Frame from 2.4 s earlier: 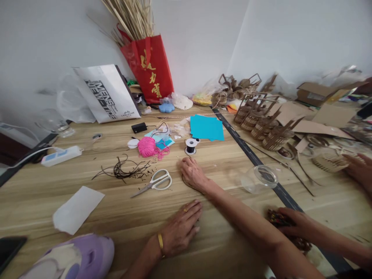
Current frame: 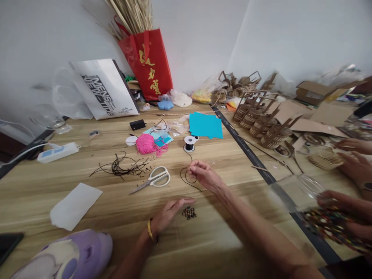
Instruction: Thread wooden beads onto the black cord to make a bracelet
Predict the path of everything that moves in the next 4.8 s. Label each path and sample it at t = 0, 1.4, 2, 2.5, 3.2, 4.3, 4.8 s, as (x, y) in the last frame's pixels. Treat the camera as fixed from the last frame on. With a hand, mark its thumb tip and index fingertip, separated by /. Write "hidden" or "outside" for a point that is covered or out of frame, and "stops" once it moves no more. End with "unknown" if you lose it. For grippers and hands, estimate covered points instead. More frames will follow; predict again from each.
left hand: (185, 199)/(197, 203) (185, 199)/(196, 203) (185, 199)/(196, 203) (184, 199)/(196, 204) (185, 199)/(196, 204) (197, 211)/(203, 208) unknown
right hand: (190, 168)/(190, 168) (189, 169)/(189, 170) (182, 158)/(178, 158) (185, 159)/(179, 157) (182, 156)/(178, 157) (192, 186)/(191, 186) (201, 184)/(200, 186)

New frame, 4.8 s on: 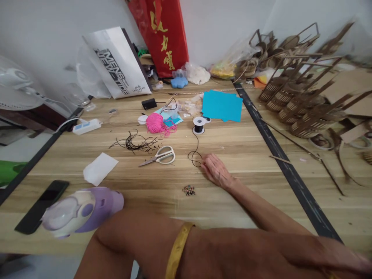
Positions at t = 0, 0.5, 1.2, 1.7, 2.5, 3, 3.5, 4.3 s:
black cord: (194, 153) (196, 152) (196, 152) (185, 153) (178, 156) (172, 161) (173, 162) (172, 166)
right hand: (203, 166)/(202, 167) (206, 166)/(201, 163) (199, 185)/(191, 179) (197, 188)/(187, 180) (183, 155)/(182, 156) (185, 153)/(185, 154) (190, 147)/(187, 144) (201, 138)/(198, 132)

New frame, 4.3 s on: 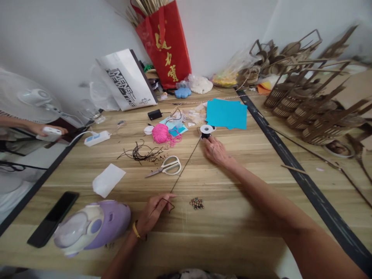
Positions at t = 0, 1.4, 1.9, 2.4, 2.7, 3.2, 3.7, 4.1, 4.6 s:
black cord: (178, 177) (177, 173) (178, 176) (175, 184) stops
white-handled scissors: (165, 168) (165, 168) (165, 168) (165, 168) (165, 168) (163, 169) (166, 163) (208, 225) (203, 254)
left hand: (168, 197)/(176, 198) (168, 194)/(174, 191) (173, 208)/(181, 193) (158, 199)/(170, 191) (179, 209)/(185, 196) (173, 214)/(170, 218) (170, 215)/(168, 219) (170, 208)/(168, 213) (182, 208)/(182, 211)
right hand: (207, 147)/(203, 141) (192, 179)/(191, 181) (183, 207)/(183, 208) (180, 214)/(184, 217) (182, 214)/(179, 213) (169, 174)/(168, 170) (173, 164)/(163, 162) (223, 225)/(202, 218) (202, 231)/(196, 221)

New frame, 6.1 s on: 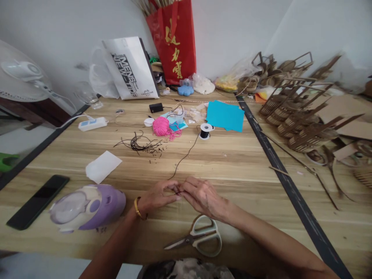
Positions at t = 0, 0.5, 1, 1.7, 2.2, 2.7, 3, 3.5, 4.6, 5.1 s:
black cord: (176, 169) (181, 160) (187, 155) (185, 159) (178, 166) (176, 167) (175, 168) (174, 167) (174, 172) (173, 178)
left hand: (180, 197)/(182, 194) (177, 169)/(179, 173) (187, 159)/(185, 156) (182, 163)/(181, 165) (173, 173)/(172, 175) (163, 183)/(163, 185) (161, 186)/(162, 188) (159, 188)/(159, 190) (164, 179)/(165, 180) (140, 182)/(144, 174)
right hand: (182, 195)/(180, 193) (202, 140)/(205, 130) (199, 130)/(208, 122) (203, 131)/(207, 124) (202, 134)/(205, 125) (206, 136)/(208, 126) (201, 136)/(207, 127) (206, 134)/(203, 126) (199, 139)/(194, 131) (187, 176)/(181, 171)

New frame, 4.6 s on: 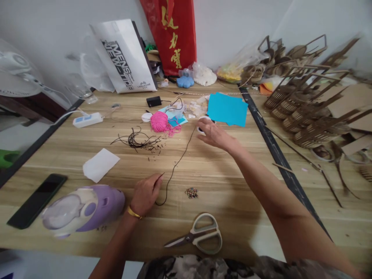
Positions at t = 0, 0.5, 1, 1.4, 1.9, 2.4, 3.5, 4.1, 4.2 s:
black cord: (173, 170) (171, 179) (168, 178) (167, 177) (167, 175) (167, 174) (167, 174) (165, 176) (164, 177)
small wooden bead: hidden hidden hidden hidden (191, 204) (190, 197) (189, 193) (191, 191) (191, 190)
left hand: (162, 178)/(164, 178) (135, 185)/(141, 175) (165, 215)/(174, 214) (190, 201)/(199, 208) (192, 187)/(199, 190) (191, 187)/(193, 184) (188, 184)/(190, 188) (192, 193)/(191, 199) (191, 193)/(192, 195)
right hand: (199, 136)/(195, 127) (187, 175)/(180, 170) (189, 199)/(184, 197) (185, 222)/(182, 215) (190, 206)/(191, 206) (190, 201)/(191, 205) (192, 202)/(191, 198) (192, 191)/(191, 193) (193, 190)/(192, 192)

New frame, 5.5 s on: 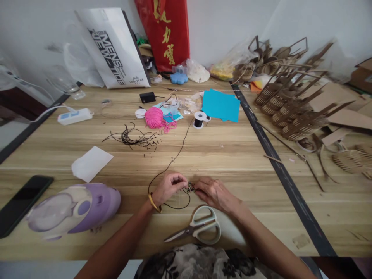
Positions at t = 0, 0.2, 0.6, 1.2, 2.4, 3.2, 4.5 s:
left hand: (189, 184)/(187, 185) (189, 185)/(187, 185) (192, 187)/(190, 186) (191, 188)/(190, 190) (191, 190)/(190, 192) (191, 191)/(191, 192) (192, 186)/(190, 187)

